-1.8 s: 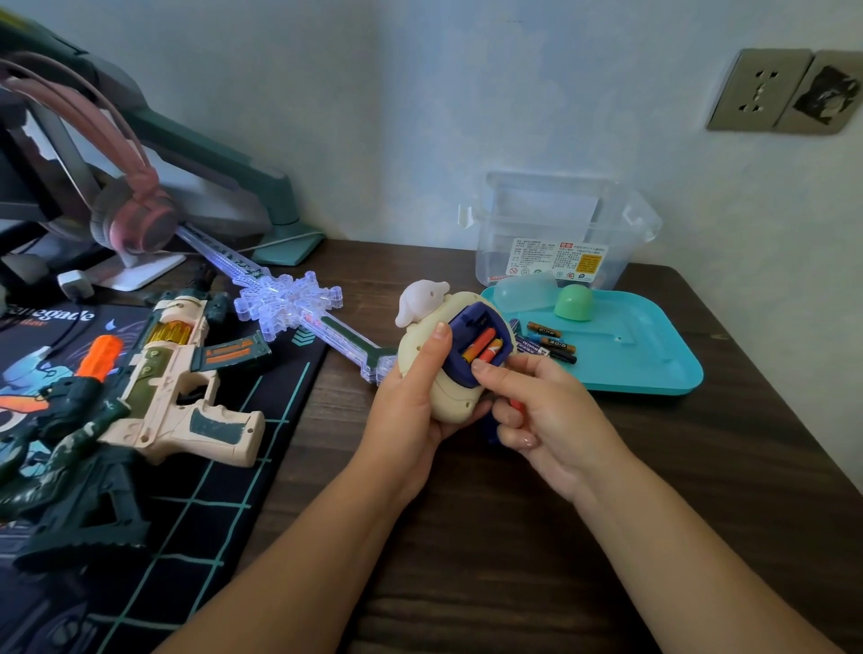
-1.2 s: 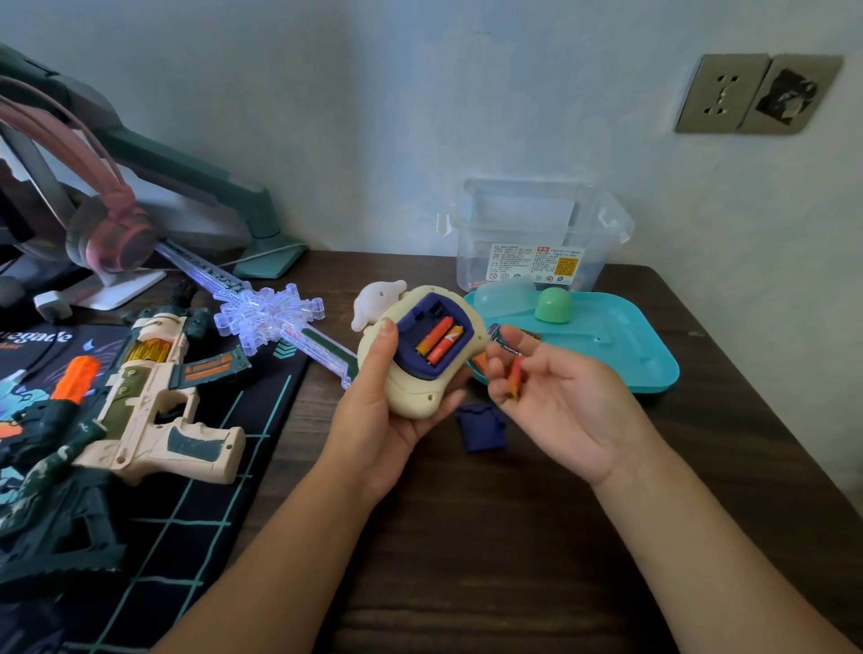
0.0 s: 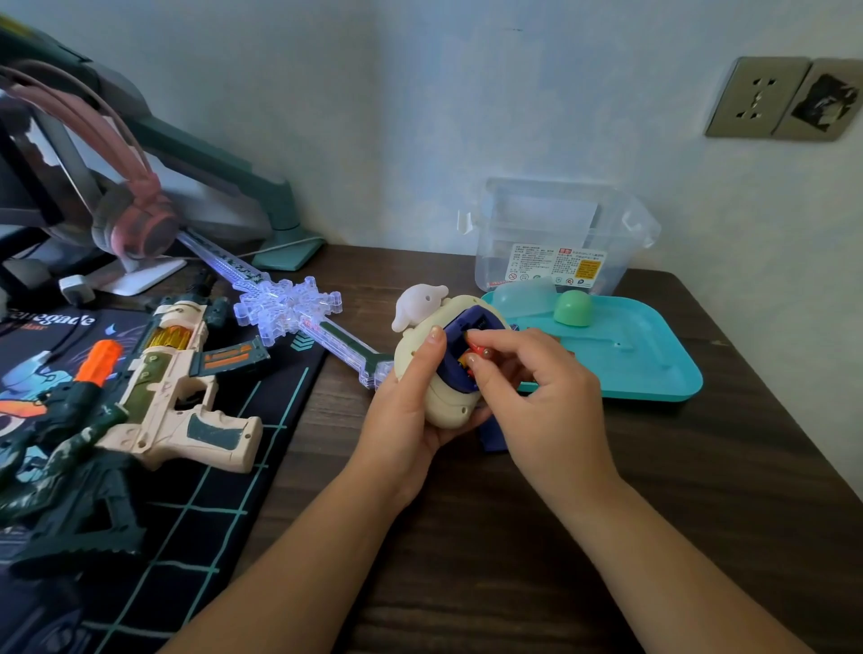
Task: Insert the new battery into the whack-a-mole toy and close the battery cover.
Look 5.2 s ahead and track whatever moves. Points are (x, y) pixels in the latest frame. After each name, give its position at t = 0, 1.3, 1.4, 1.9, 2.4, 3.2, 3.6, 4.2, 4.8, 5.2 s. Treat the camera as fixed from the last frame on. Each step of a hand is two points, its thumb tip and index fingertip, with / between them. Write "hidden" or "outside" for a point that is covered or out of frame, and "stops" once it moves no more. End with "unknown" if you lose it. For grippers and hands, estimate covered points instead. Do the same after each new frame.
cream whack-a-mole toy: (448, 357) (472, 356) (473, 357) (428, 329) (448, 351) (442, 352) (464, 384) (465, 391) (458, 389) (455, 385)
dark blue battery cover: (491, 436) (491, 436) (491, 436) (491, 436) (494, 450) (547, 370) (492, 365) (482, 380) (473, 382) (459, 383)
red-orange battery: (480, 351) (490, 334) (488, 335) (431, 310) (447, 329) (447, 325) (464, 358) hidden hidden hidden
left hand: (445, 337)/(464, 328) (456, 340)/(482, 329) (455, 338)/(481, 329) (410, 317)/(430, 301) (440, 337)/(435, 315) (416, 323)/(440, 320) (448, 340)/(457, 338) (447, 342)/(462, 347) (440, 341)/(458, 346) (437, 338)/(460, 347)
right hand: (472, 357)/(472, 330) (476, 342)/(515, 285) (468, 340)/(515, 286) (493, 404)/(494, 386) (487, 420)/(496, 398) (562, 332)/(553, 335) (510, 362)/(489, 320) (500, 369)/(478, 333) (483, 378)/(466, 332) (482, 370)/(466, 324)

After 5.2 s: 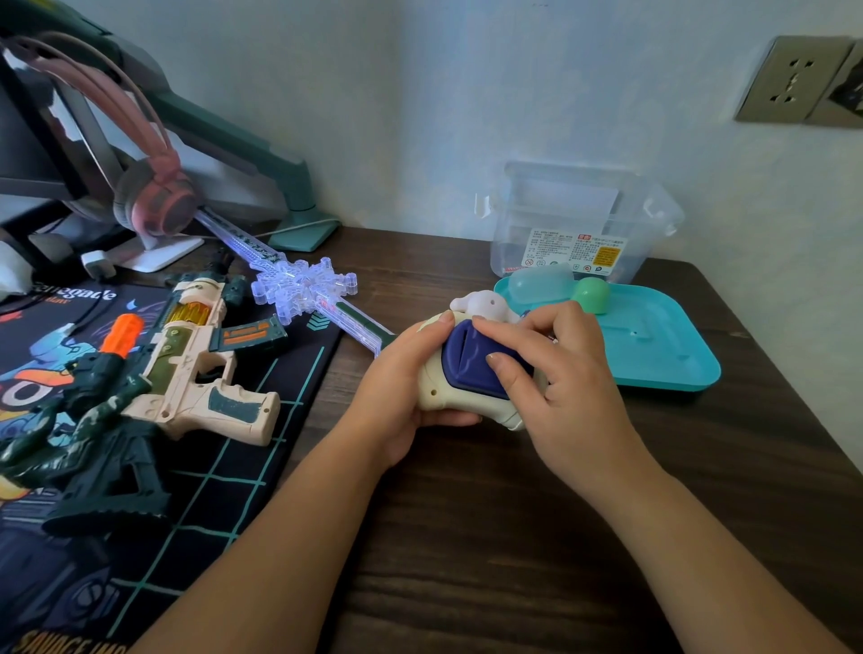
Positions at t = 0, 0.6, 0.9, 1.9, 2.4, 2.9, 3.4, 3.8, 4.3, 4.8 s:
cream whack-a-mole toy: (472, 367) (483, 347) (483, 351) (506, 345) (518, 373) (511, 381) stops
left hand: (455, 319)/(477, 330) (484, 342)/(479, 307) (481, 345)/(469, 303) (466, 310)/(444, 277) (478, 325)/(510, 336) (478, 324)/(509, 344) stops
right hand: (500, 352)/(485, 306) (499, 339)/(536, 268) (510, 337)/(527, 284) (544, 328)/(521, 301) (544, 313)/(537, 318) (528, 325)/(525, 331) (528, 327)/(525, 332) (528, 325)/(525, 331) (538, 322)/(526, 340) (528, 327)/(525, 334)

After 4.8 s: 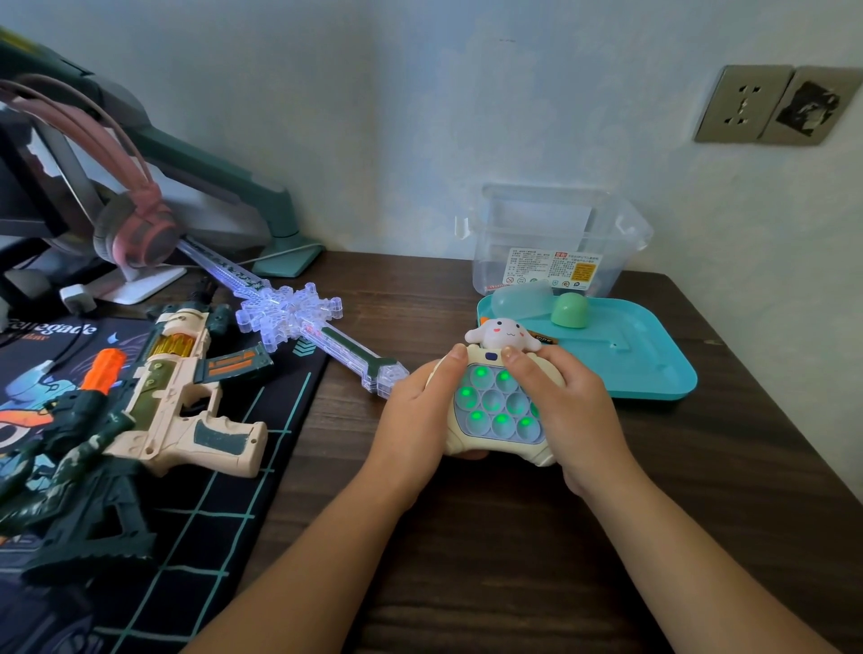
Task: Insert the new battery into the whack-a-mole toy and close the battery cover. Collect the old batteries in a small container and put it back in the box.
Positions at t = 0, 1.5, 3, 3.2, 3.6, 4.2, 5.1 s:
cream whack-a-mole toy: (498, 401) (458, 344) (375, 305) stops
small translucent container: (523, 301) (523, 301) (523, 301) (532, 296) (515, 264) (461, 309) (461, 310)
yellow battery: hidden hidden (519, 369) (519, 369) (519, 369) (519, 369) (504, 355)
left hand: (460, 347)/(489, 363) (382, 314)/(414, 315) (505, 311)/(498, 283) (513, 302)/(498, 273) (491, 277)/(482, 264) (438, 308)/(463, 311) (441, 309)/(465, 311)
right hand: (510, 346)/(508, 353) (493, 318)/(480, 330) (587, 337)/(578, 319) (593, 324)/(585, 307) (556, 328)/(546, 323) (516, 355)/(529, 351) (485, 353)/(506, 341)

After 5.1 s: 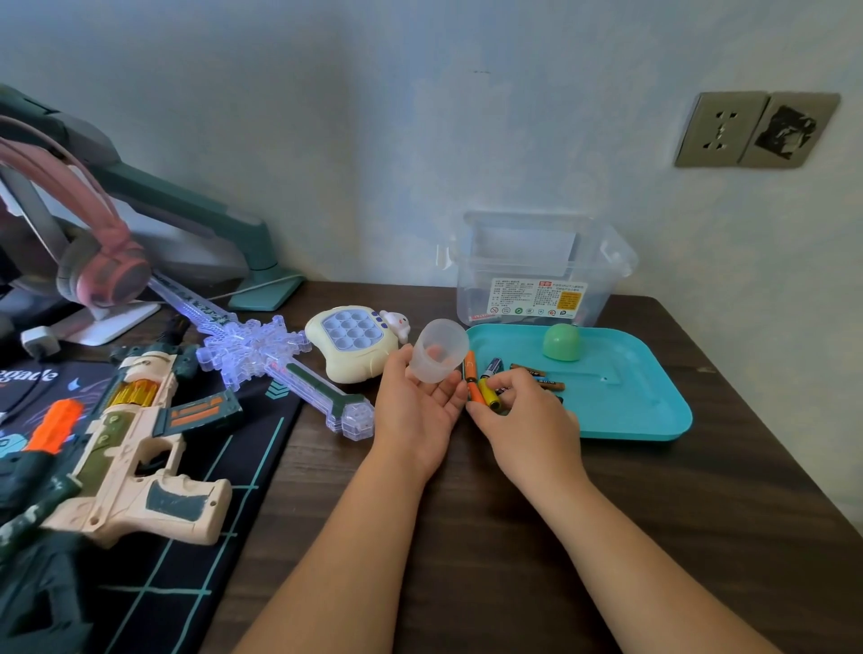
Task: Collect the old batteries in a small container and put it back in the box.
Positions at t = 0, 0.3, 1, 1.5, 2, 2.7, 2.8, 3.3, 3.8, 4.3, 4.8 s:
yellow battery: (488, 392) (494, 388) (455, 375) (443, 371) (441, 372) (423, 367) (421, 367) (425, 368) hidden hidden hidden
orange battery: (475, 392) (477, 391) (506, 506) (568, 514) (477, 365) (426, 366) (425, 365) (430, 367) (432, 367) (438, 365) (444, 364)
pair of purple batteries: (507, 393) (507, 393) (507, 393) (507, 393) (507, 393) (507, 393) (504, 388) (504, 390) (500, 332) (446, 355) (438, 354)
right hand: (467, 392)/(490, 377) (482, 382)/(497, 375) (457, 376)/(460, 364) (522, 495)/(548, 478) (455, 359)/(442, 342) (502, 375)/(497, 366) (494, 389)/(498, 373) (495, 398)/(500, 371) (492, 329)/(486, 316) (449, 343)/(454, 326) (464, 327)/(448, 314)

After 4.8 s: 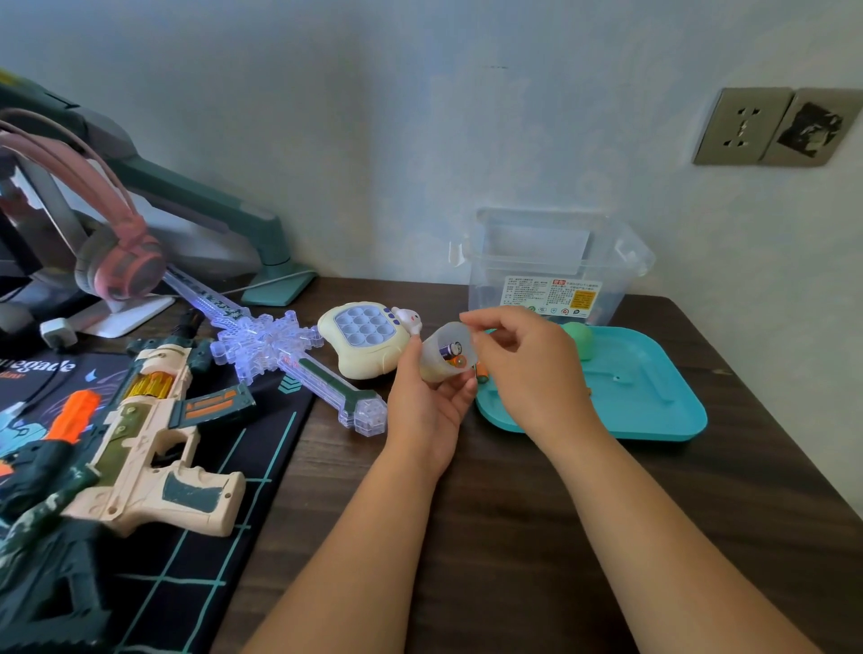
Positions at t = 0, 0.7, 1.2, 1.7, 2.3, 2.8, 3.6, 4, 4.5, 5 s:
small translucent container: (448, 352) (447, 355) (434, 359) (435, 359) (436, 357) (435, 357) (429, 356) (430, 355) (435, 357) (443, 356)
orange battery: (457, 361) (455, 366) (442, 372) (443, 371) (443, 370) hidden hidden hidden hidden hidden
orange battery: (481, 369) (481, 369) (499, 358) (494, 350) (484, 336) (445, 358) (427, 360) (427, 361) hidden hidden
purple battery: (505, 372) (505, 372) hidden hidden (500, 359) (482, 345) (475, 413) (472, 443) (473, 349) (438, 345)
left hand: (424, 337)/(454, 339) (423, 321)/(439, 334) (420, 338)/(438, 353) (420, 337)/(440, 350) (425, 336)/(439, 348) (425, 336)/(454, 341) (403, 339)/(429, 347) (407, 341)/(433, 344) (412, 340)/(439, 344) (425, 336)/(457, 339)
right hand: (479, 325)/(463, 311) (485, 378)/(472, 351) (504, 374)/(499, 362) (496, 367)/(494, 360) (478, 337)/(474, 332) (447, 344)/(440, 337) (488, 357)/(477, 349) (481, 449)/(463, 422) (463, 353)/(471, 334) (439, 346)/(438, 313)

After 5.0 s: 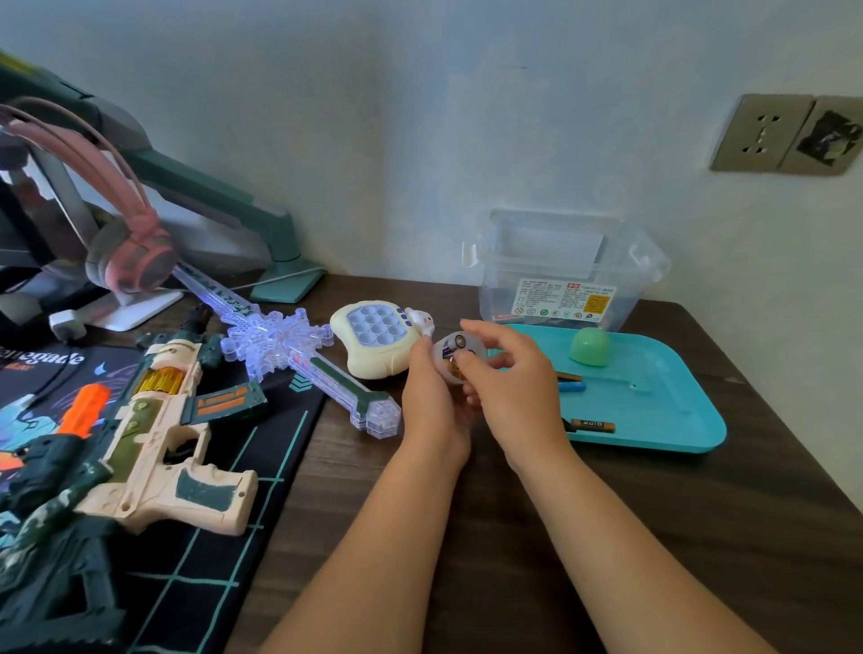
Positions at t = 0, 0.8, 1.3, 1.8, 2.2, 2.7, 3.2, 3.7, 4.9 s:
small translucent container: (457, 357) (461, 354) (468, 357) (473, 362) (478, 364) (480, 365) (469, 360) stops
blue and brown battery pair: (570, 382) (570, 382) (565, 380) (588, 390) (608, 398) (565, 349) (551, 351) (539, 354) (504, 354)
black and copper battery: (592, 426) (592, 426) (592, 426) (592, 426) (606, 417) (553, 349) (479, 355) (479, 353) hidden
left hand: (439, 337)/(472, 341) (440, 327)/(485, 338) (453, 334)/(479, 350) (457, 337)/(487, 355) (464, 341)/(493, 355) (465, 342)/(496, 356) (454, 340)/(484, 350) (453, 340)/(480, 353) (458, 337)/(493, 348)
right hand: (455, 347)/(455, 314) (448, 336)/(462, 331) (572, 383)/(557, 364) (576, 377)/(574, 387) (592, 407)/(587, 408) (525, 351)/(531, 353) (493, 315)/(498, 329) (529, 336)/(492, 338) (476, 329)/(469, 319)

